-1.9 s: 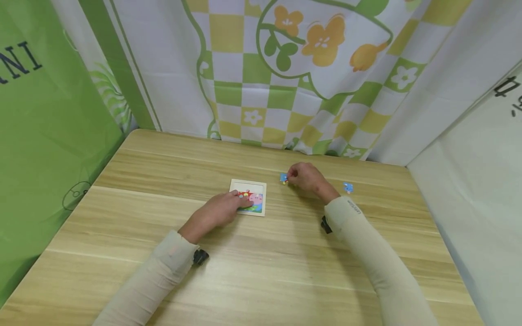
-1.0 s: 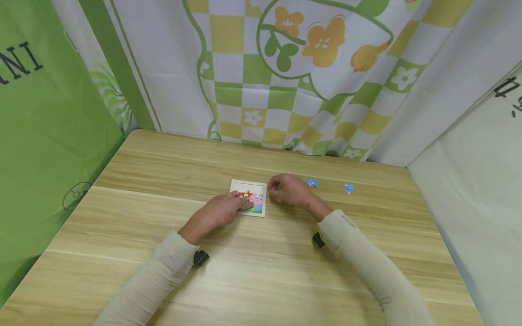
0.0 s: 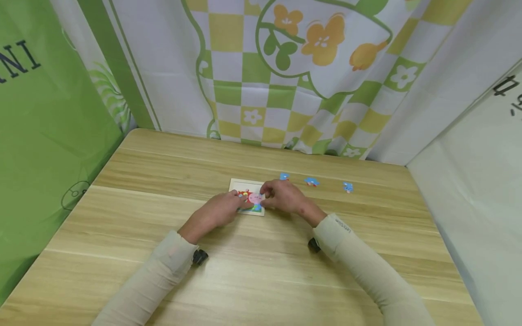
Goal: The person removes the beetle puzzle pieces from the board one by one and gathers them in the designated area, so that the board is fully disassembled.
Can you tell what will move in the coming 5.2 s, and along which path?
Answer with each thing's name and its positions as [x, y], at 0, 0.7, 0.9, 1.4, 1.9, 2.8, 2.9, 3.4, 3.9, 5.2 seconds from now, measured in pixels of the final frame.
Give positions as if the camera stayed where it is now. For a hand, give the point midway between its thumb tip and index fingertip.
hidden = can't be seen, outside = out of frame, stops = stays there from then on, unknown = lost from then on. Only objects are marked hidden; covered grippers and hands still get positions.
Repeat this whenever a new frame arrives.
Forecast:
pink puzzle piece: [256, 197] [256, 197] [256, 197] [257, 197] [256, 197] [255, 196] [257, 196] [276, 196] [307, 200] [345, 205]
right hand: [264, 199] [265, 199] [265, 196] [267, 193] [266, 194] [266, 192] [267, 192] [286, 192] [316, 195] [352, 200]

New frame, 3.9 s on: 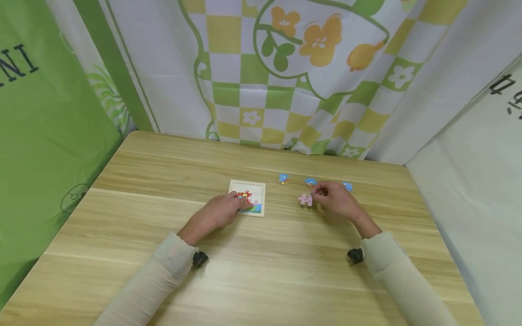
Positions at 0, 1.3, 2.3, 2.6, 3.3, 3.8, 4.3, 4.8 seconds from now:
pink puzzle piece: [306, 200] [344, 205] stops
right hand: [315, 195] [351, 200] [351, 200] [348, 199] [310, 199] [273, 196] [259, 193] [256, 196]

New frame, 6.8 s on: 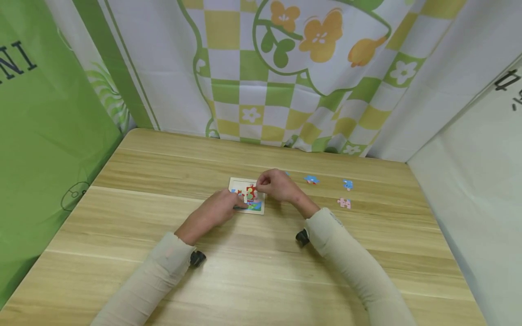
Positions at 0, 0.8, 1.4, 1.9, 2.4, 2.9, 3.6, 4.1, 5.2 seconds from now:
red and yellow puzzle piece: [251, 192] [281, 194] [305, 197] [312, 197] stops
right hand: [262, 188] [291, 189] [314, 193] [320, 193] [321, 192] [321, 193] [306, 191] [278, 191] [248, 192]

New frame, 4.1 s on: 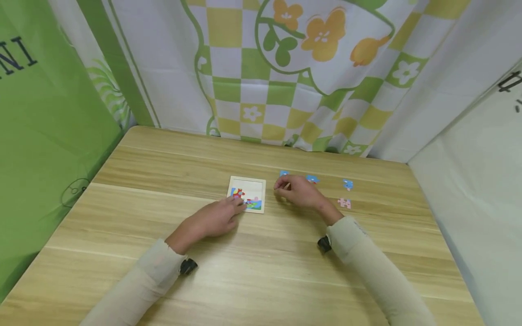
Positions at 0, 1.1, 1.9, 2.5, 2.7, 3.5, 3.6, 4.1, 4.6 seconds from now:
blue and red puzzle piece: [237, 192] [237, 192] [236, 192] [236, 192] [237, 192] [244, 190] [247, 189] [265, 189] [279, 191]
right hand: [279, 191] [249, 190] [246, 190] [246, 189] [246, 188] [254, 186] [257, 186] [274, 185] [287, 187]

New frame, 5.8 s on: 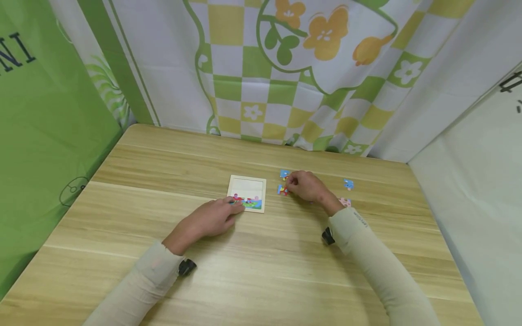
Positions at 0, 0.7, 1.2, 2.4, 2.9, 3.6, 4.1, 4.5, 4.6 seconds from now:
blue and green corner puzzle piece: [257, 204] [257, 204] [257, 204] [257, 204] [257, 204] [257, 203] [262, 202] [276, 204] [281, 205]
right hand: [292, 186] [291, 186] [279, 192] [264, 204] [265, 201] [267, 200] [272, 198] [286, 201] [289, 201]

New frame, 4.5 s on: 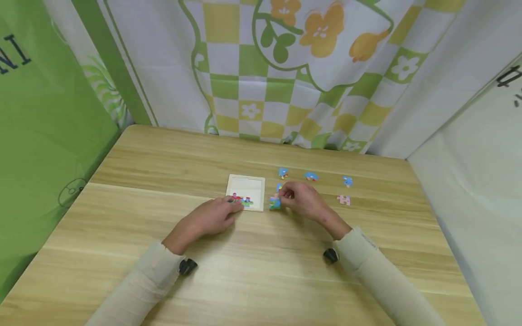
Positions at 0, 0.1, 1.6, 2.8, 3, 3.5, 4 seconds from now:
blue and green corner puzzle piece: [275, 203] [280, 203] [344, 216] stops
right hand: [284, 199] [288, 200] [351, 212] [352, 211] [352, 212] [351, 212] [341, 206]

